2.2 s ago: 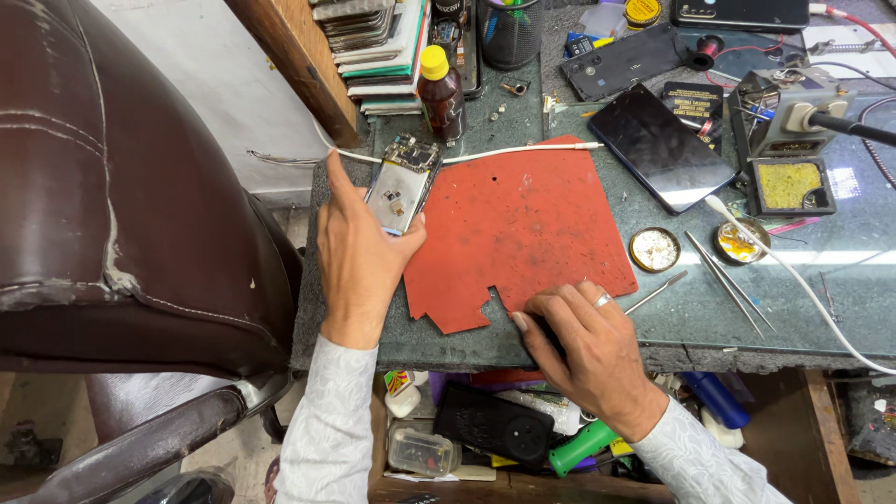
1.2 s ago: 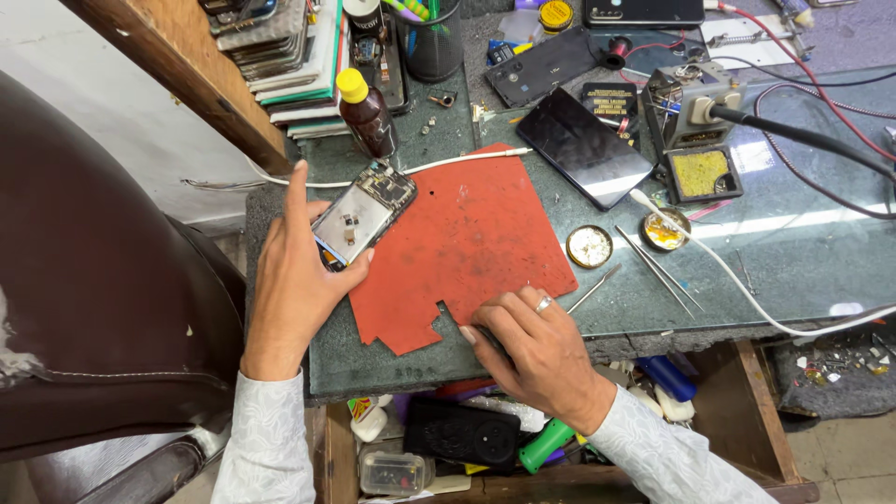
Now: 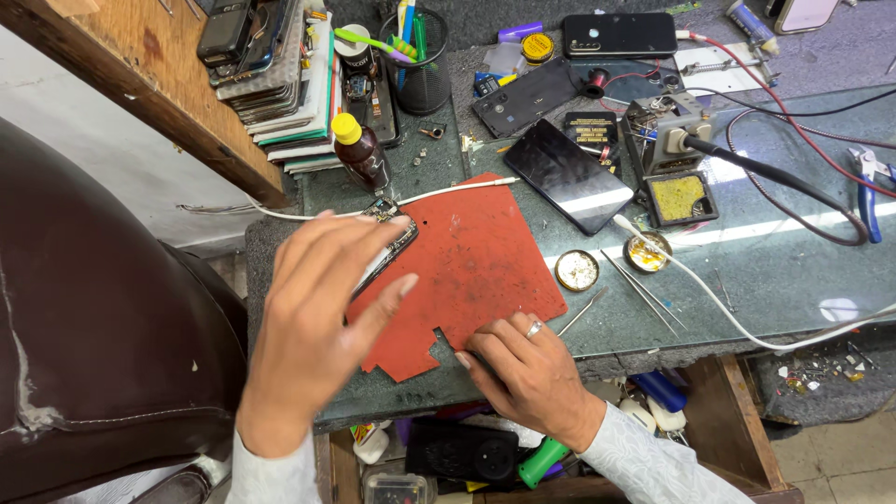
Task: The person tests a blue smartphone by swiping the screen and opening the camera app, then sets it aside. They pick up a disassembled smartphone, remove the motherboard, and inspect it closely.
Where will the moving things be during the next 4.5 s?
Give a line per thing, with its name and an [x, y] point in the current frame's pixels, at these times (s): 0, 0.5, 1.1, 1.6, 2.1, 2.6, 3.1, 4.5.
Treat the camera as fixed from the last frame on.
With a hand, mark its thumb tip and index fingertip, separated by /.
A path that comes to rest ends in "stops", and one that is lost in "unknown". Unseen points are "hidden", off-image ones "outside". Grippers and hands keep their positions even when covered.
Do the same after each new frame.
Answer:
white charging cable: [409, 200] [409, 200] [409, 200] [380, 195] [353, 194] [379, 217] [345, 225] [404, 277]
left hand: [406, 302]/[392, 246] [568, 458]/[566, 418] [334, 344]/[316, 316] [344, 353]/[325, 325] [345, 351]/[328, 325] [361, 347]/[347, 321] [482, 300]/[465, 250] [383, 290]/[387, 256]
right hand: [465, 355]/[472, 345] [465, 353]/[472, 344] [524, 209]/[521, 197] [500, 170]/[501, 160] [500, 161]/[504, 161] [545, 189]/[559, 176] [508, 270]/[492, 262] [513, 294]/[510, 278]

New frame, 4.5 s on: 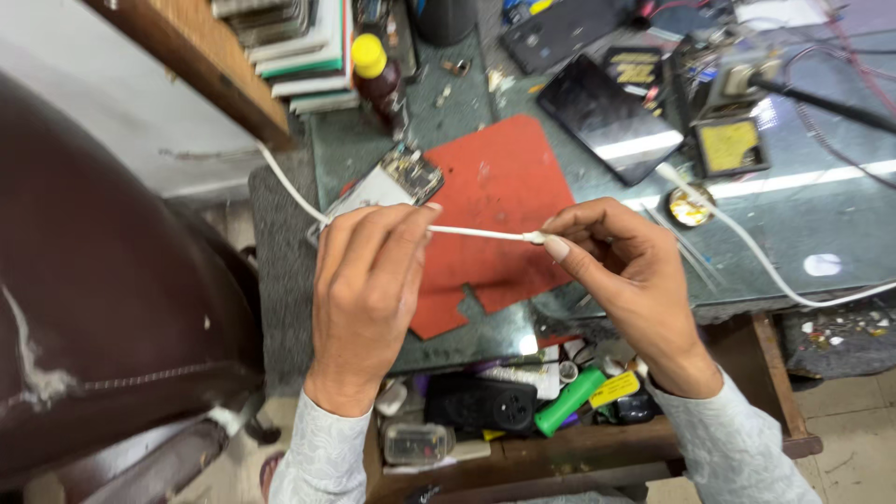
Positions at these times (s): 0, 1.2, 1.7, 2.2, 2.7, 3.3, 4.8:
white charging cable: [434, 228] [288, 281] [287, 294] [296, 277] [295, 277] [360, 258] [401, 36]
black-cased smartphone: [480, 402] [459, 402] [525, 384] [530, 377] [531, 389] [557, 341] hidden
left hand: [419, 241]/[428, 204] [392, 370]/[388, 333] [422, 389]/[417, 370] [444, 391]/[447, 377] [435, 392]/[443, 382] [347, 270]/[352, 234] [347, 86]/[339, 72]
right hand: [556, 247]/[553, 231] [499, 430]/[472, 367] [527, 438]/[515, 343] [536, 427]/[527, 332] [549, 446]/[522, 341] [576, 412]/[547, 289] unknown

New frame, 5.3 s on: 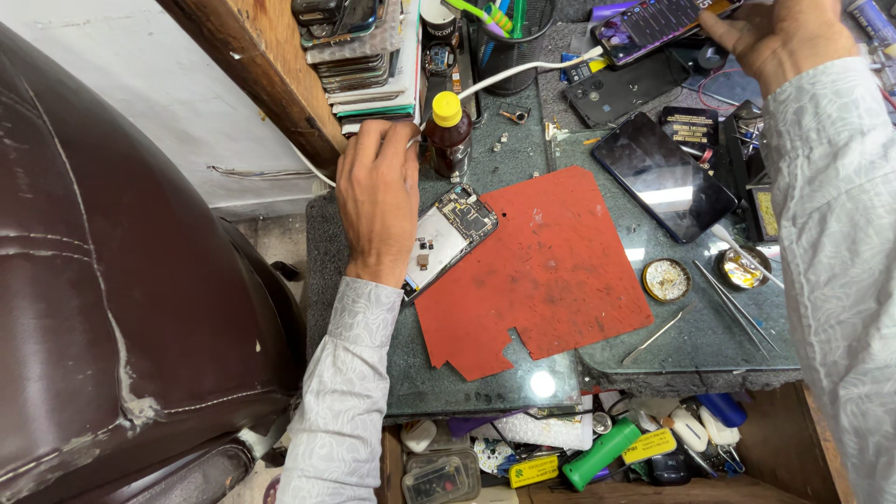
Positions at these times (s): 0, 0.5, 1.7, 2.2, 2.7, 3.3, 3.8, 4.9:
white charging cable: [469, 91] [430, 143] [405, 163] stops
thin metal pry tool: [652, 336] [652, 336] [652, 348] [656, 353] [649, 366] [639, 384] [708, 361] [596, 256]
left hand: [415, 146]/[412, 129] [412, 152]/[414, 142] [524, 387]/[525, 367] [582, 421]/[576, 389] [598, 442]/[592, 432] [462, 389]/[463, 347] [512, 408]/[530, 410] [661, 104]/[662, 68]

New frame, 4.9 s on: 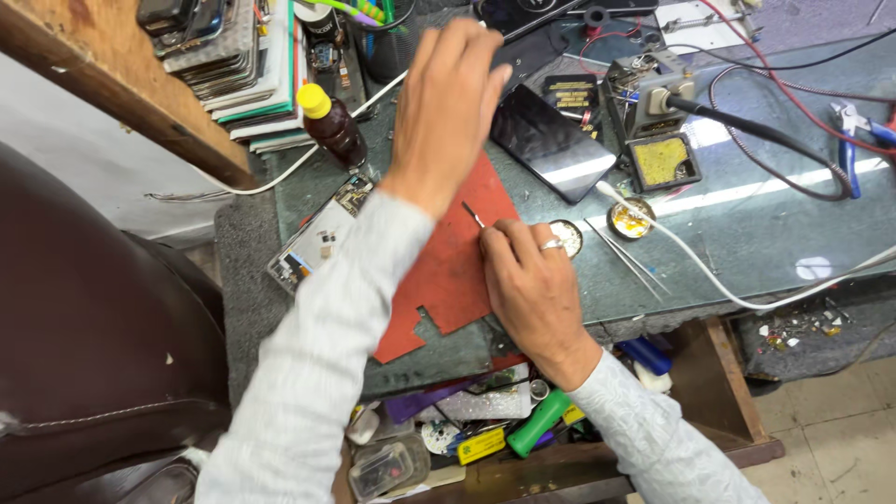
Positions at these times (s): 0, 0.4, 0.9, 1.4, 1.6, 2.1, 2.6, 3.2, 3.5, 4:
thin metal pry tool: [480, 223] [479, 222] [477, 222] [476, 220] [475, 220] [476, 220] [477, 225] [478, 230] [481, 241] [492, 260]
right hand: [492, 252]/[489, 235] [493, 258]/[485, 231] [494, 260]/[486, 232] [494, 261]/[485, 232] [496, 261]/[484, 230] [495, 259]/[484, 230] [496, 266]/[487, 232] [486, 246]/[488, 234] [496, 264]/[501, 254] [530, 283]/[524, 278]

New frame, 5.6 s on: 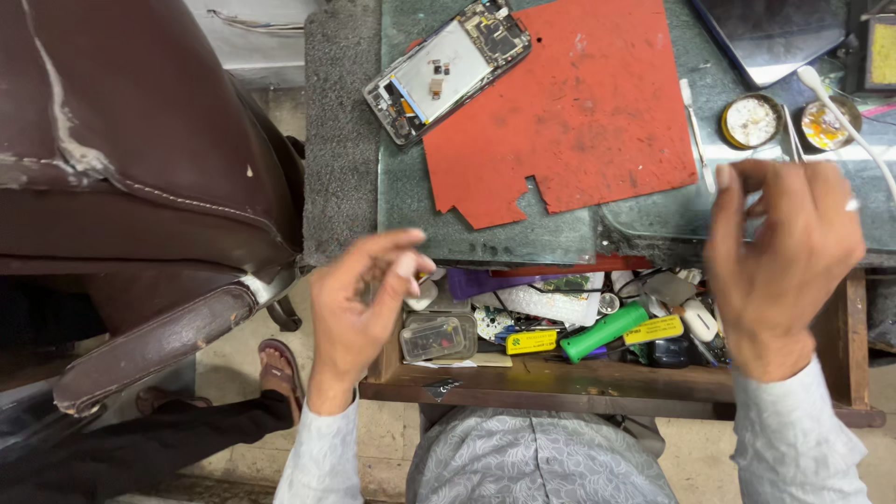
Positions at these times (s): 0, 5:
left hand: [408, 258]/[414, 232] [496, 223]/[504, 202]
right hand: [717, 188]/[727, 195] outside

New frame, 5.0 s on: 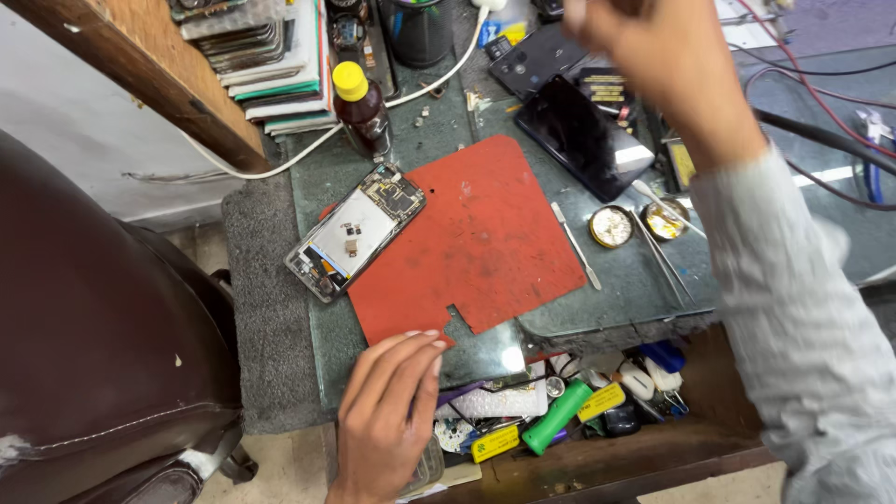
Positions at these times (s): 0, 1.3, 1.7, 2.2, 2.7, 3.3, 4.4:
blue smartphone: [584, 136] [597, 185] [505, 287] [503, 262] [489, 218] [500, 232] [503, 239]
white charging cable: [679, 217] [892, 336] [813, 376] [780, 357] [736, 353] [716, 346] [732, 345]
left hand: [432, 362]/[435, 344] [443, 357]/[429, 326] [532, 314]/[478, 207] [457, 291]/[475, 219] [409, 178]/[519, 148] [425, 189]/[540, 178] [425, 194]/[545, 198]
right hand: [550, 11]/[569, 6] [642, 233]/[657, 218] [553, 314]/[558, 298] [522, 298]/[528, 274] [564, 257]/[565, 244] [548, 315]/[541, 270] [553, 293]/[591, 237]

